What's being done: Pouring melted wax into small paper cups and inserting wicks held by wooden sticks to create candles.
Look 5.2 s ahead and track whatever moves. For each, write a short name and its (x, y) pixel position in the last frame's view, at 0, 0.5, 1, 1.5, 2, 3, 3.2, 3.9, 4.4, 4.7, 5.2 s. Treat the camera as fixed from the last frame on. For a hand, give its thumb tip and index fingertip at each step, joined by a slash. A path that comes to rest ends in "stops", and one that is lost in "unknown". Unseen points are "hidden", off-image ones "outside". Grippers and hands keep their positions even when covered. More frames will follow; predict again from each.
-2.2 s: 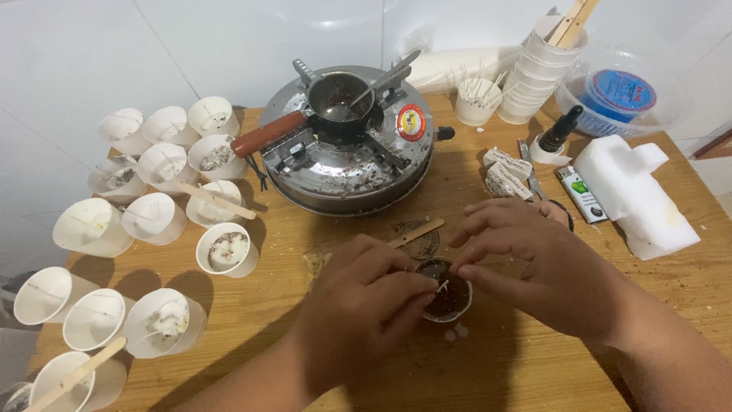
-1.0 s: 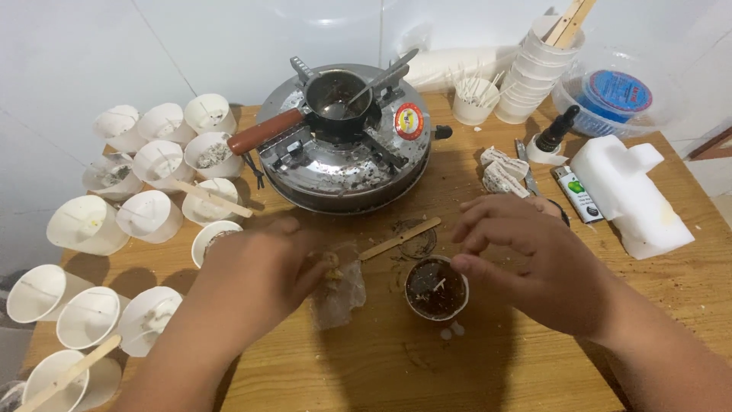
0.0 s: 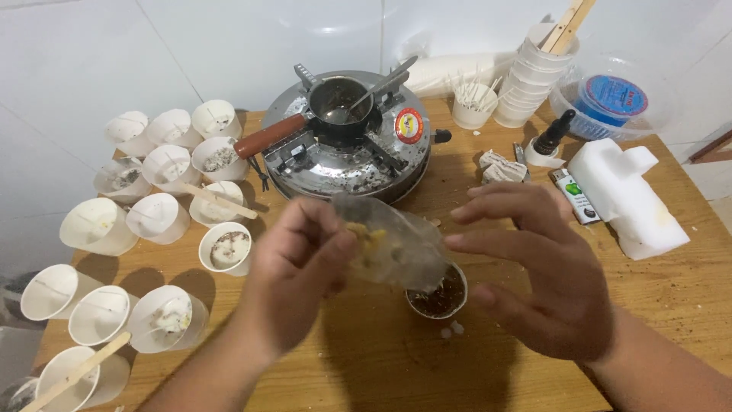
small clear plastic bag of dried yellow flowers: (389, 243) (398, 268) (398, 285) (403, 292) (403, 291) (393, 305) (392, 306) (377, 284) (371, 310) (364, 301) hidden
left hand: (349, 237)/(338, 240) (402, 293)/(375, 255) (413, 304)/(392, 265) (424, 313)/(397, 271) (411, 299)/(392, 274) (402, 312)/(387, 293) (412, 314)/(389, 299) (379, 301)/(370, 274) (354, 326)/(345, 301) (352, 311)/(361, 257) (446, 281)/(422, 277)
right hand: (476, 289)/(455, 244) (446, 291)/(441, 280) (443, 282)/(435, 276) (434, 297)/(437, 288) (419, 294)/(417, 286) (408, 284)/(438, 305) (421, 284)/(436, 306) (460, 260)/(464, 275) (480, 248)/(483, 248) (475, 240)/(477, 249) (466, 245)/(469, 252)

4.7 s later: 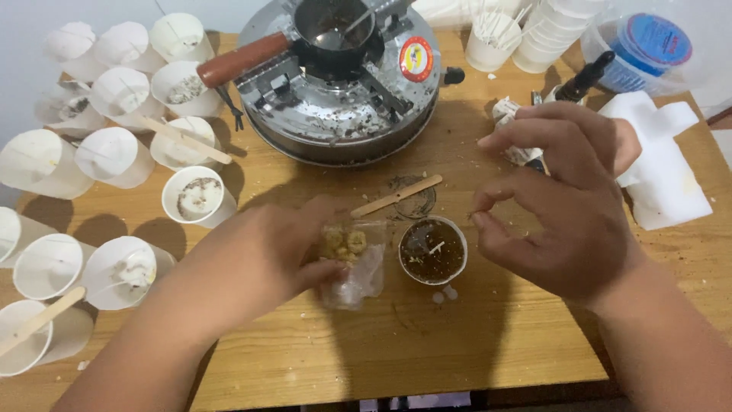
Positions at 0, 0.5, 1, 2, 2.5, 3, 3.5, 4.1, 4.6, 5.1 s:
left hand: (338, 273)/(351, 214) (451, 252)/(422, 245) (443, 240)/(434, 222) (434, 240)/(439, 230) (438, 233)/(444, 244) (434, 242)/(438, 251) (429, 237)/(438, 240) (430, 238)/(434, 238) (427, 230)/(430, 227) (435, 234)/(436, 240)
right hand: (483, 201)/(485, 213) (474, 208)/(476, 216) (463, 217)/(465, 228) (455, 225)/(459, 226) (448, 224)/(461, 226) (455, 229)/(465, 241) (457, 241)/(461, 258) (467, 235)/(467, 250) (469, 214)/(473, 223) (442, 223)/(447, 221)

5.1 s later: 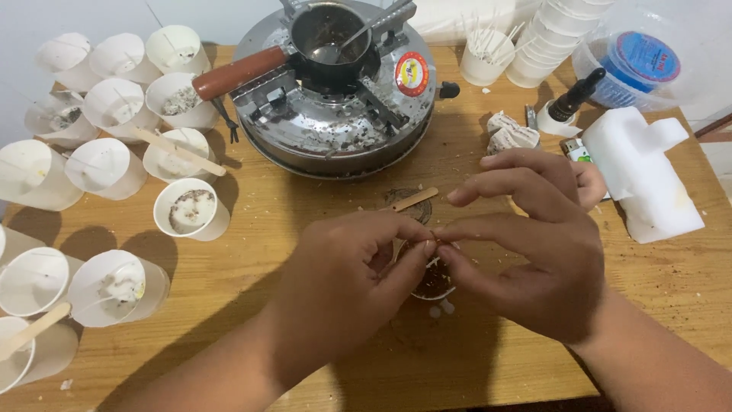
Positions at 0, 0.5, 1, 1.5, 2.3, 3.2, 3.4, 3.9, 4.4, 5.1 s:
left hand: (429, 247)/(431, 253) (423, 247)/(425, 249) (416, 247)/(423, 242) (412, 250)/(420, 245) (426, 251)/(430, 257) (422, 246)/(425, 244) (420, 247)/(425, 246) (419, 257)/(427, 256) (420, 255)/(420, 262) (427, 262)/(428, 268)
right hand: (436, 236)/(441, 233) (453, 224)/(457, 229) (436, 232)/(442, 228) (430, 234)/(442, 232) (437, 238)/(448, 240) (459, 240)/(455, 253) (458, 242)/(461, 256) (450, 251)/(466, 265) (447, 246)/(450, 242) (451, 255)/(463, 258)

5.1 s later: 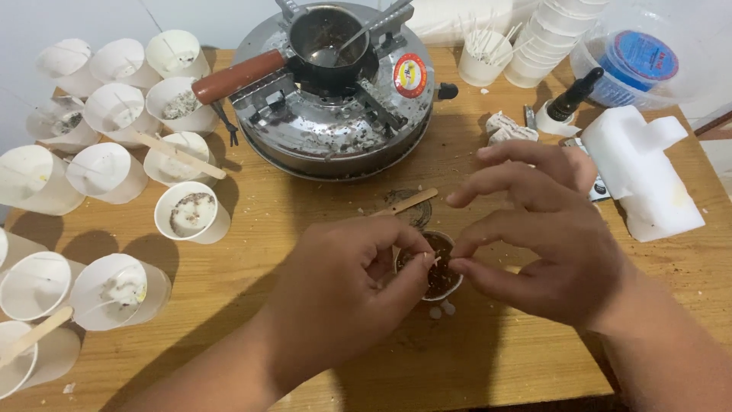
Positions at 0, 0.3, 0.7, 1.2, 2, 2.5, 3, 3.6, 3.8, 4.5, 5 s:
left hand: (425, 263)/(426, 270) (423, 265)/(429, 273) (422, 265)/(428, 268) (417, 261)/(421, 266) (422, 258)/(438, 249) (410, 267)/(413, 270) (416, 261)/(419, 265) (413, 269)/(416, 269) (417, 264)/(417, 267) (435, 263)/(426, 258) (390, 254)/(443, 223)

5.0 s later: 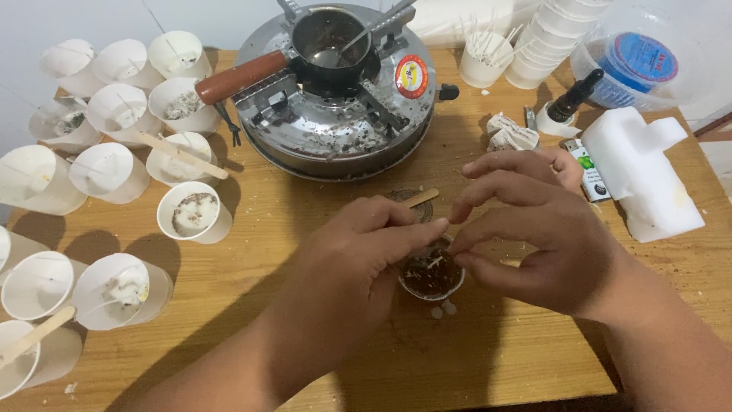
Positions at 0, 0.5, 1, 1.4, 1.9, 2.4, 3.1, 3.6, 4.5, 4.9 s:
flat wooden stick with a center hole: (419, 199) (419, 199) (419, 199) (419, 199) (419, 199) (419, 199) (399, 210) (388, 216) (410, 206) (439, 185)
left hand: (391, 254)/(445, 223) (456, 288)/(418, 276) (426, 290)/(414, 249) (431, 339)/(402, 281) (448, 271)/(431, 268) (432, 251)/(432, 243) (387, 217)/(392, 205) (332, 254)/(344, 250) (344, 265)/(340, 245) (387, 220)/(375, 196)
right hand: (453, 252)/(458, 252) (460, 249)/(454, 248) (511, 218)/(467, 232) (536, 216)/(476, 246) (513, 196)/(459, 249) (456, 241)/(451, 229) (486, 199)/(451, 190) (437, 222)/(423, 202) (442, 214)/(440, 210) (483, 204)/(474, 208)

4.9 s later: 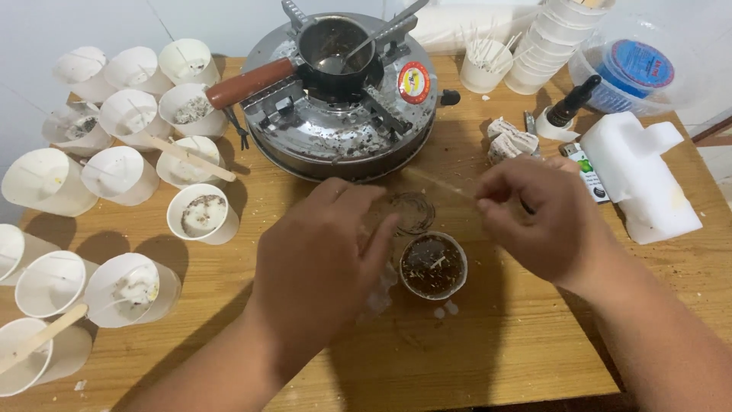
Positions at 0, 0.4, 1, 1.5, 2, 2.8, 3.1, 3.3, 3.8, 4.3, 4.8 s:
flat wooden stick with a center hole: (444, 187) (446, 214) (462, 197) (454, 201) (451, 241) (439, 256) stops
left hand: (394, 220)/(381, 197) (402, 200)/(412, 194) (394, 195)/(402, 199) (384, 193)/(392, 196) (410, 237)/(419, 230) (399, 241)/(392, 257) (396, 240)/(391, 255) (395, 238)/(391, 255) (396, 231)/(387, 256) (395, 232)/(388, 250) (394, 239)/(389, 256)
right hand: (486, 205)/(477, 209) (492, 213)/(488, 216) (497, 196)/(500, 172) (493, 209)/(491, 182) (492, 255)/(495, 236) (478, 267)/(495, 264) stops

